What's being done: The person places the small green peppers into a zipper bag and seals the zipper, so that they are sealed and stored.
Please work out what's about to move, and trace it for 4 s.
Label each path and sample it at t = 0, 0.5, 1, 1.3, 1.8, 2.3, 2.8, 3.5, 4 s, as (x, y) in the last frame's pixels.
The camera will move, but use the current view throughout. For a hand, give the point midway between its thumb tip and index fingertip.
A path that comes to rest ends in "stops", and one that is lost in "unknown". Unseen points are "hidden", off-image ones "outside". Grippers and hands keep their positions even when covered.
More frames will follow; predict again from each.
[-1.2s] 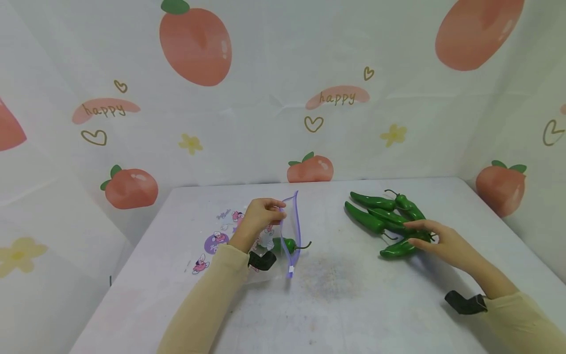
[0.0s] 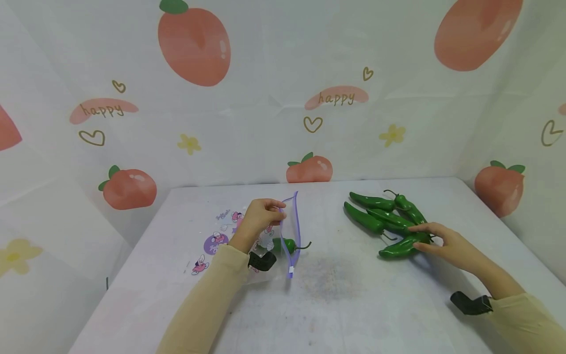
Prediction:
right hand: (410, 239) (410, 243) (410, 247) (410, 250) (410, 253) (409, 254) (407, 255) (405, 256) (402, 257)

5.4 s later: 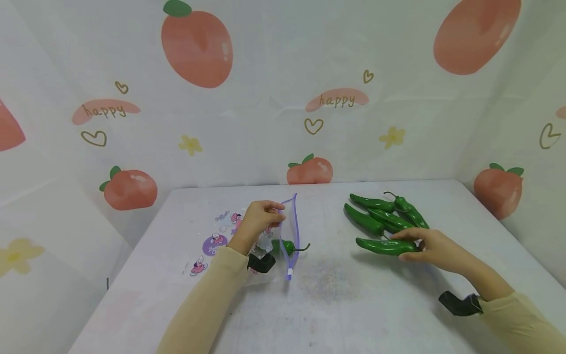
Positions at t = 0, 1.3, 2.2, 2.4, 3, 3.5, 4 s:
green pepper: (387, 247) (369, 241) (361, 241) (360, 241) (351, 241) (345, 242) (337, 242)
right hand: (394, 251) (377, 245) (369, 246) (367, 246) (358, 244) (352, 245) (344, 246)

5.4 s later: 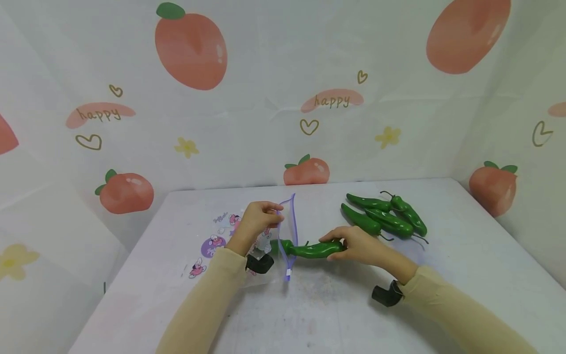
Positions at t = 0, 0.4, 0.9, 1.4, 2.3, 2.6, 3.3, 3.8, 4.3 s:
green pepper: (317, 251) (311, 253) (308, 252) (305, 253) (298, 252) (296, 251) (296, 250) (292, 250) (288, 252)
right hand: (322, 252) (317, 255) (312, 254) (311, 256) (310, 252) (310, 250) (310, 248) (306, 249) (301, 251)

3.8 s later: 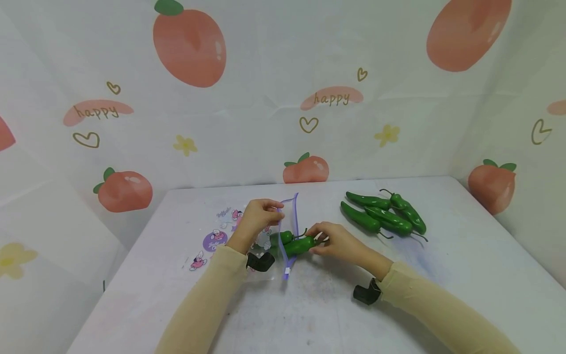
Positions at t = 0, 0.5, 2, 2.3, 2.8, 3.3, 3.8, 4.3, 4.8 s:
green pepper: (292, 249) (287, 250) (282, 250) (280, 250) (278, 251) (276, 251) stops
right hand: (306, 247) (301, 250) (298, 246) (296, 247) (294, 249) (292, 251) stops

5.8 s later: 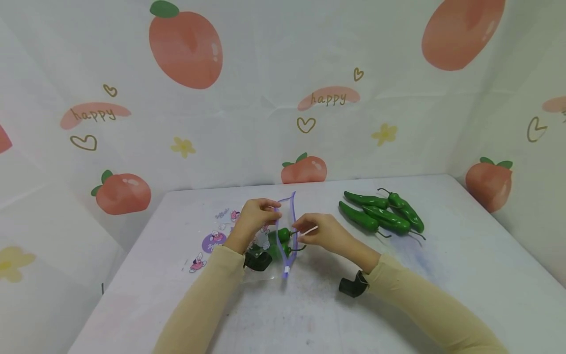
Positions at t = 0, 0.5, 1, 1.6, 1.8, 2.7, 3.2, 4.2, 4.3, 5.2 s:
right hand: (293, 236) (302, 227) (317, 218) (335, 213) (342, 209) (361, 204) (363, 212) (362, 215) stops

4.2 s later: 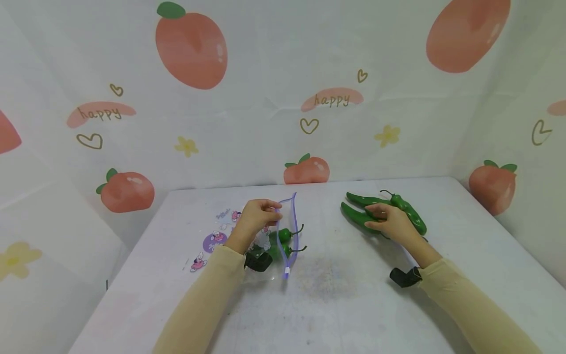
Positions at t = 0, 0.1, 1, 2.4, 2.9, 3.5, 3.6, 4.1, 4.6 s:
green pepper: (360, 218) (360, 218) (360, 218) (360, 219) (360, 218) (360, 216) (359, 216) (351, 215) (342, 217)
right hand: (365, 217) (364, 217) (363, 219) (361, 222) (361, 222) (361, 220) (361, 220) (354, 220) (347, 222)

